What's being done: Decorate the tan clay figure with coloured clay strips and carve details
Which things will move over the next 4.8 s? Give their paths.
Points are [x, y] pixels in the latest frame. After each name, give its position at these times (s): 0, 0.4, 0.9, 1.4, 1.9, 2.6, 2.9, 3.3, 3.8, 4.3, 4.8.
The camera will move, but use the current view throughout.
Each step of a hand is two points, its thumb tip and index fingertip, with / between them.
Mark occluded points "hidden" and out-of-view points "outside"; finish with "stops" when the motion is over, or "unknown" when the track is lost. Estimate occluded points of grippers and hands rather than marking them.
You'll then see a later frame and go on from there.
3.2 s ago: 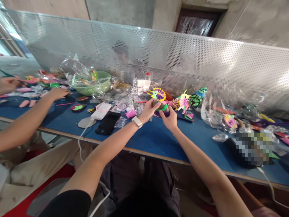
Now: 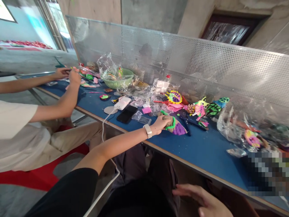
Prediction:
tan clay figure with green and purple strips: [174, 125] [173, 127] [175, 131] [176, 131] [176, 132] [170, 130] stops
left hand: [171, 120]/[169, 119] [171, 123]/[168, 118] [174, 126]/[173, 124] [177, 133]/[177, 128] [180, 134]/[178, 128] [168, 118]/[169, 119] [160, 116]/[163, 115] [164, 111]/[165, 110] [169, 115]/[170, 109] [163, 110]/[161, 110] [153, 105]/[155, 105]
right hand: [200, 213]/[179, 186] [182, 129]/[179, 127] [174, 124]/[172, 123] [179, 123]/[175, 122] [183, 120]/[179, 120] [181, 120]/[178, 120] [181, 121]/[178, 121] [177, 120]/[176, 117] [167, 111]/[168, 112] [166, 116]/[164, 111] [167, 116]/[166, 115]

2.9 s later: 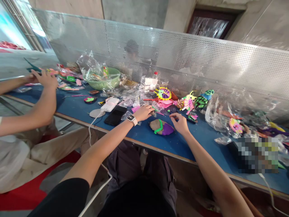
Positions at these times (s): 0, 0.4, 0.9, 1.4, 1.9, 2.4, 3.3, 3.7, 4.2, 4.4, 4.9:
pink clay in clear packet: [135, 109] [135, 109] [135, 109] [135, 109] [137, 109] [139, 109] [162, 108] [164, 106] [164, 109] [163, 111] [164, 112]
left hand: [150, 115]/[154, 113] [154, 109]/[155, 108] [159, 112]/[160, 106] [154, 108]/[151, 108] [143, 104]/[145, 103] [136, 112]/[137, 108] [160, 111]/[164, 106] [161, 110]/[167, 101] [167, 108]/[164, 109] [165, 107]/[164, 109] [160, 106]/[159, 108]
right hand: [171, 117]/[168, 117] [167, 117]/[166, 114] [157, 109]/[157, 110] [156, 113]/[155, 109] [158, 114]/[156, 113] [157, 114]/[155, 114] [163, 108]/[163, 111] [164, 107]/[165, 111] [164, 110]/[163, 112] [163, 111]/[163, 112] [164, 116]/[163, 110]

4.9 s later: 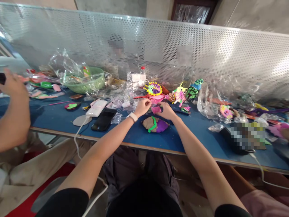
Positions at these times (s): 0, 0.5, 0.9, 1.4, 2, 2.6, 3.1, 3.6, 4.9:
left hand: [151, 103]/[151, 106] [153, 106]/[153, 106] [152, 106]/[151, 109] [154, 106]/[151, 109] [154, 109]/[153, 112] [157, 109]/[154, 111] [156, 109]/[155, 111] [158, 108]/[155, 110] [153, 107]/[153, 109]
right hand: [157, 113]/[155, 107] [155, 110]/[154, 103] [156, 110]/[153, 103] [156, 110]/[153, 102] [152, 106]/[154, 108] [153, 107]/[157, 110] [155, 107]/[157, 109] [155, 106]/[157, 109] [159, 108]/[163, 110]

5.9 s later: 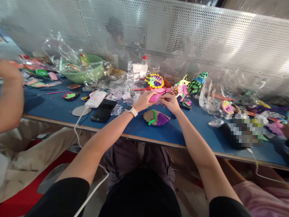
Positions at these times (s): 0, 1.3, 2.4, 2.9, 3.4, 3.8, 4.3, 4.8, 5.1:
pink clay in clear packet: [154, 98] [155, 97] [155, 99] [134, 87] [130, 91] [127, 94] [123, 98] stops
small pinch of pink clay: hidden hidden hidden [174, 89] [167, 96] [163, 98] [157, 97] [159, 93] [158, 97]
left hand: [157, 104]/[158, 95] [157, 102]/[157, 95] [156, 102]/[156, 96] [133, 90]/[136, 87] [130, 96]/[130, 95] [127, 94]/[127, 94] [149, 95]/[152, 92] [157, 98]/[160, 94] [158, 99]/[161, 95]
right hand: [158, 100]/[159, 100] [158, 97]/[160, 97] [161, 99]/[161, 100] [172, 89]/[169, 91] [160, 95]/[163, 99] [160, 96]/[157, 98] [155, 98]/[157, 97] [158, 95]/[160, 97] [158, 96]/[162, 97]

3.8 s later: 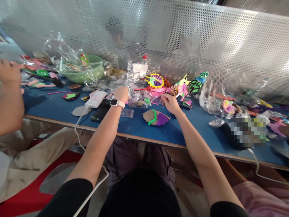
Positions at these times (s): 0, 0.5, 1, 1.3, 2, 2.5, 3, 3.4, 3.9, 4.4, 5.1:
small pinch of pink clay: [163, 98] [156, 97] [158, 93] [157, 96] [157, 100] [157, 101] [159, 101] stops
left hand: [127, 94]/[127, 94] [149, 95]/[151, 92] [157, 97]/[160, 94] [157, 99]/[161, 95] [159, 103]/[161, 102] [159, 104]/[159, 101] [160, 107]/[161, 104] [161, 108]/[161, 106] [161, 105]/[161, 104] stops
right hand: [160, 96]/[157, 98] [155, 98]/[157, 97] [158, 95]/[159, 97] [157, 96]/[162, 97] [156, 101]/[160, 97] [157, 102]/[160, 98] [157, 104]/[160, 99] [156, 106]/[158, 100] [156, 104]/[159, 99] [155, 106]/[158, 100] [155, 106]/[158, 100]

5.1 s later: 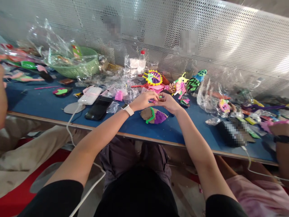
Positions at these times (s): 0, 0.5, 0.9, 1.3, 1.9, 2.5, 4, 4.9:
small pinch of pink clay: [158, 99] [159, 98] [158, 99] [159, 98] [159, 98] [158, 100] [147, 108] [148, 110]
left hand: [158, 104]/[158, 103] [158, 104]/[158, 101] [159, 104]/[158, 101] [159, 103]/[158, 101] [158, 104]/[158, 101] [159, 105]/[158, 103] [145, 104]/[143, 106] [144, 110]/[143, 108]
right hand: [153, 104]/[156, 98] [155, 102]/[156, 96] [155, 100]/[156, 95] [154, 100]/[156, 96] [154, 100]/[156, 96] [154, 102]/[155, 96] [145, 109]/[147, 108] [146, 110]/[146, 111]

